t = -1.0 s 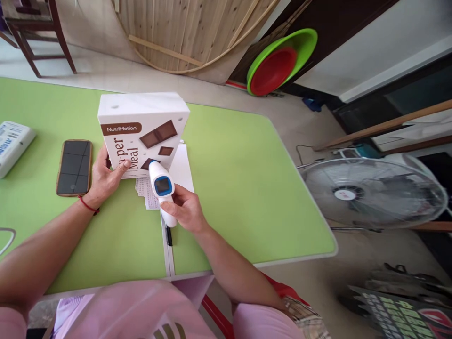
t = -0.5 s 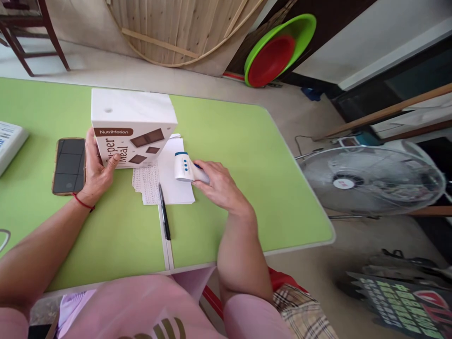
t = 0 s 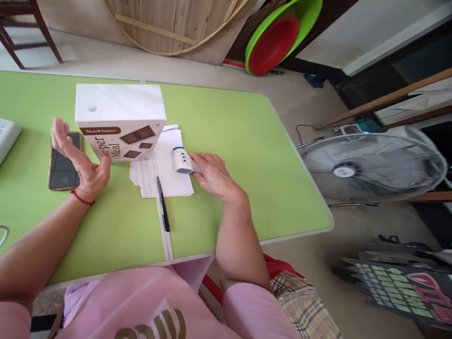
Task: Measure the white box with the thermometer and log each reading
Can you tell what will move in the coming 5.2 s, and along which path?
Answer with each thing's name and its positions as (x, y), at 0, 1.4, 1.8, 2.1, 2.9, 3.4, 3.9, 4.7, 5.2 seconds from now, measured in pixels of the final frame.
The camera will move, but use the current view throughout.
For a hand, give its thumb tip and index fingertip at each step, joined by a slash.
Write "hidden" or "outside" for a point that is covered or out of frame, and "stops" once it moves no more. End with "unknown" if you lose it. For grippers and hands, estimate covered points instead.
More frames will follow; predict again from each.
black pen: (163, 204) (197, 200) (193, 202) (192, 202) (193, 201) (193, 201) (193, 202) (196, 199) (197, 198)
left hand: (117, 153)/(64, 118) (145, 195)/(154, 198) stops
right hand: (197, 171)/(187, 156) (168, 196)/(168, 193) (167, 197)/(169, 201) (165, 197)/(168, 201) (166, 195)/(170, 200) (166, 197)/(169, 200) (166, 196)/(171, 200) (169, 193)/(174, 200) (169, 193)/(173, 200)

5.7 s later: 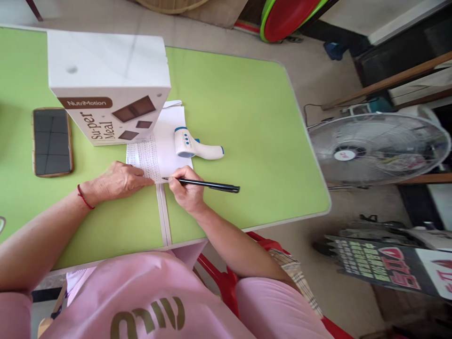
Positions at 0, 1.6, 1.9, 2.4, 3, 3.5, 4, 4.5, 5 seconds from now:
white NutriMotion Super Meal box: (110, 90) hidden (124, 109) stops
white and blue infrared thermometer: (195, 147) (181, 144) (149, 164) stops
black pen: (201, 184) (156, 217) stops
right hand: (171, 178)/(174, 184) (168, 163)/(166, 159) (142, 179)/(142, 174) (141, 176)/(138, 175) (142, 175)/(140, 178) (140, 175)/(138, 175) stops

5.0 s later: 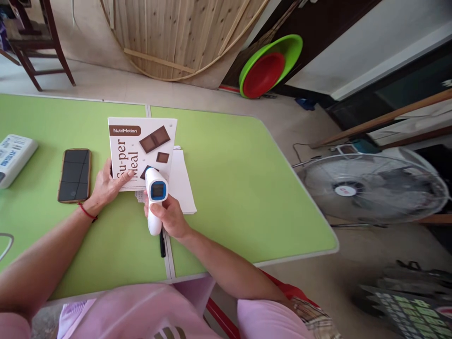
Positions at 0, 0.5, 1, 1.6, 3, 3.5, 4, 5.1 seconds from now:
white NutriMotion Super Meal box: (141, 153) (134, 149) (114, 135) (109, 133) hidden (155, 155) stops
white and blue infrared thermometer: (155, 196) (186, 172) (195, 171) (203, 177) stops
black pen: (162, 244) (162, 244) (162, 244) (163, 239) (160, 217) (173, 216) (194, 205) (180, 202)
stack of white paper log sheets: (174, 184) (174, 184) (174, 184) (174, 184) (147, 237) (152, 233) (157, 235) (157, 235)
left hand: (134, 171)/(126, 160) (125, 166)/(119, 157) (116, 162)/(97, 146) (114, 162)/(94, 146) unknown
right hand: (149, 206)/(146, 202) (178, 187)/(176, 176) (201, 179)/(199, 165) (161, 217)/(162, 223) (147, 218)/(149, 211) (161, 217)/(158, 206) (175, 196)/(168, 196) (159, 196)/(161, 199)

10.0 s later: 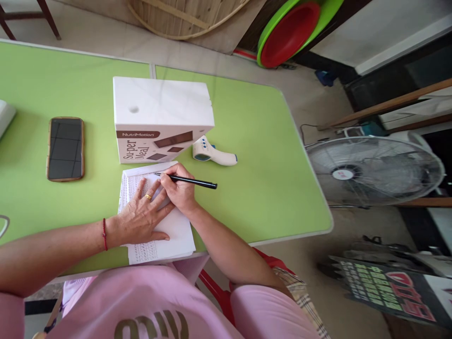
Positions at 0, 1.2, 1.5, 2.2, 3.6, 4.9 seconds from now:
white and blue infrared thermometer: (212, 153) (212, 153) (212, 153) (201, 149) (171, 181) (171, 181)
black pen: (187, 180) (248, 163) (189, 180) (177, 186) stops
left hand: (169, 237)/(178, 199) (132, 173)/(96, 140) (143, 161)/(128, 127) (138, 150)/(132, 134) (140, 151)/(135, 138) (140, 151)/(134, 137)
right hand: (163, 174)/(166, 177) (235, 145)/(230, 137) (185, 169)/(174, 166) (204, 161)/(205, 144) (158, 190)/(160, 188) (157, 192)/(159, 185)

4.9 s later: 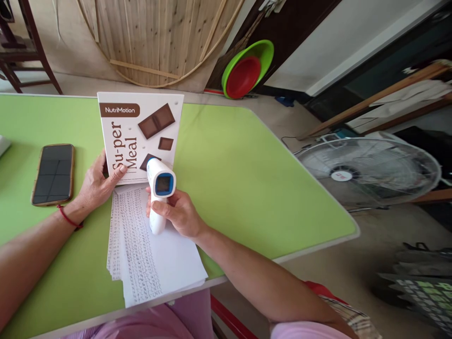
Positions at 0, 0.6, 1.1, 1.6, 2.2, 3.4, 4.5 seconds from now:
white and blue infrared thermometer: (160, 191) (171, 185) (191, 171) (200, 175) stops
black pen: (176, 205) (176, 205) (176, 205) (179, 203) (213, 201) (192, 185) (185, 187)
left hand: (128, 166)/(124, 156) (129, 167)/(121, 152) (124, 165)/(117, 152) (135, 190)/(113, 143) stops
right hand: (149, 205)/(152, 200) (165, 195)/(165, 196) (198, 180)/(193, 172) (174, 193)/(175, 188) (180, 186)/(168, 184) (158, 184)/(160, 189) (155, 187)/(157, 192)

